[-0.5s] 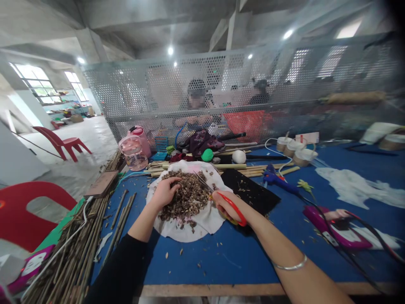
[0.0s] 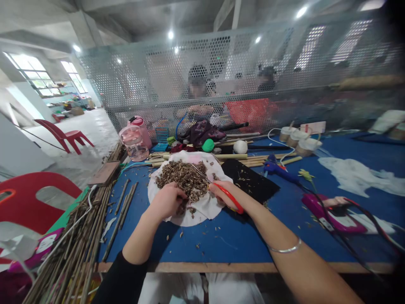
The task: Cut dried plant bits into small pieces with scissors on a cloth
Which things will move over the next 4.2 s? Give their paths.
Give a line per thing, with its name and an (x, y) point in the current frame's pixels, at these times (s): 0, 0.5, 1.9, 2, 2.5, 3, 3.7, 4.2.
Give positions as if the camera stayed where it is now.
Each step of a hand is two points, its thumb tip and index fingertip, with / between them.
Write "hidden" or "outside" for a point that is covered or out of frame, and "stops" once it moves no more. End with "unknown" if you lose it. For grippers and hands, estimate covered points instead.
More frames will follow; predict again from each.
scissors with red and yellow handles: (218, 189) (218, 188) (204, 197) (205, 196) (217, 178) (218, 180) (218, 179) (216, 184)
left hand: (178, 197)/(185, 196) (181, 199)/(183, 200) (187, 183)/(188, 190) (185, 184)/(187, 186) (204, 186)/(200, 177) (180, 175)/(179, 172) (201, 184)/(207, 177) (186, 173)/(189, 172)
right hand: (208, 184)/(216, 195) (207, 186)/(216, 196) (195, 202)/(198, 192) (197, 200)/(200, 191) (209, 181)/(209, 177) (209, 181)/(210, 178) (208, 182)/(209, 175) (206, 185)/(208, 178)

